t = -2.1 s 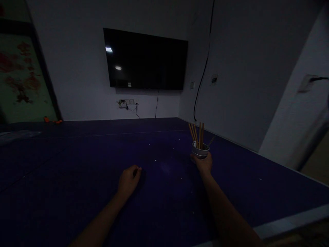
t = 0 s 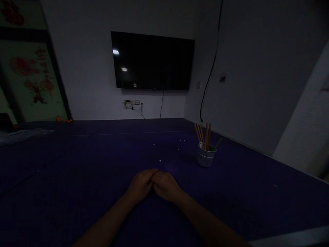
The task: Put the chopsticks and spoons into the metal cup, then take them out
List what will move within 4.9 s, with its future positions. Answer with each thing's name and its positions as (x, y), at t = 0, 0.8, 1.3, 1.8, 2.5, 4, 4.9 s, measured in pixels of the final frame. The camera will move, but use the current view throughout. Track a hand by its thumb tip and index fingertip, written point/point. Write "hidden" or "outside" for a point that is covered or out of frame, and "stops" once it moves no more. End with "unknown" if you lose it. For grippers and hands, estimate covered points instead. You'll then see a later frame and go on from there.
left hand: (153, 180)/(160, 171) (153, 180)/(160, 171) (153, 180)/(160, 171) (153, 180)/(159, 171) (153, 179)/(160, 171) (149, 171)/(151, 161) (149, 171)/(151, 164)
right hand: (155, 184)/(150, 183) (154, 185)/(150, 183) (154, 184)/(150, 184) (154, 185)/(149, 183) (154, 185)/(150, 184) (175, 158)/(174, 148) (196, 154)/(220, 153)

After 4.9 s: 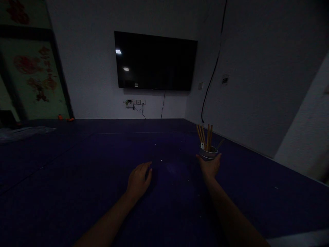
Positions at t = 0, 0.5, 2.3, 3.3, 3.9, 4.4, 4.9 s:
metal cup: (208, 155) (207, 154) (145, 164) stops
bunch of wooden chopsticks: (206, 138) (206, 138) (137, 146) (137, 145) (137, 146) (136, 144) (137, 140)
white ceramic spoon: (202, 146) (202, 146) hidden (138, 162) (139, 162) (138, 160) (139, 158)
metal spoon: (220, 144) (220, 144) (152, 145) (145, 146) (146, 146) (147, 144) (147, 141)
left hand: (150, 170)/(153, 164) (150, 170)/(152, 165) (144, 158)/(148, 149) (144, 163)/(146, 156) (147, 161)/(152, 156) (148, 156)/(152, 152) (148, 150)/(149, 153)
right hand: (197, 155)/(221, 154) (198, 155)/(212, 152) (138, 173)/(147, 154) stops

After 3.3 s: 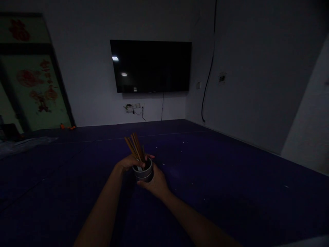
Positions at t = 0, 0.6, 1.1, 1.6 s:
left hand: (145, 168)/(147, 162) (149, 166)/(153, 161) (149, 161)/(153, 157) (148, 155)/(150, 157)

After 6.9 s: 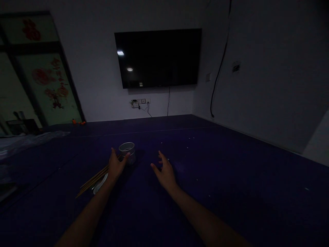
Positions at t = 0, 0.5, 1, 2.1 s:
bunch of wooden chopsticks: (96, 179) (101, 173) (102, 170) (99, 171)
left hand: (129, 154)/(115, 146) (110, 171)/(105, 175) (107, 169)/(105, 175) (102, 168)/(102, 170)
right hand: (153, 164)/(159, 152) (166, 158)/(163, 158) (161, 162)/(159, 164) (161, 163)/(159, 165)

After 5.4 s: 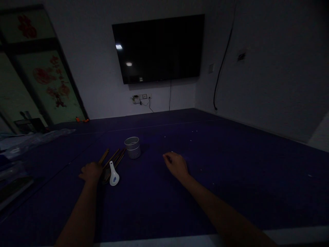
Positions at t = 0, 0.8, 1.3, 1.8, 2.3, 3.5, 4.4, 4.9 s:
white ceramic spoon: (114, 176) (114, 176) (118, 173) stops

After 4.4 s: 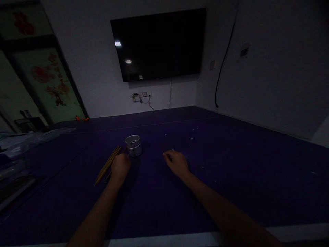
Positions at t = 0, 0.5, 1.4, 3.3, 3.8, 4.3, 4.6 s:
bunch of wooden chopsticks: (108, 163) (108, 163) (113, 158) (110, 163) stops
left hand: (127, 161)/(128, 163) (131, 161)/(133, 162) (121, 159)/(113, 163) (111, 161)/(108, 165) (112, 159)/(107, 165) (111, 161)/(106, 165) (111, 160)/(104, 167)

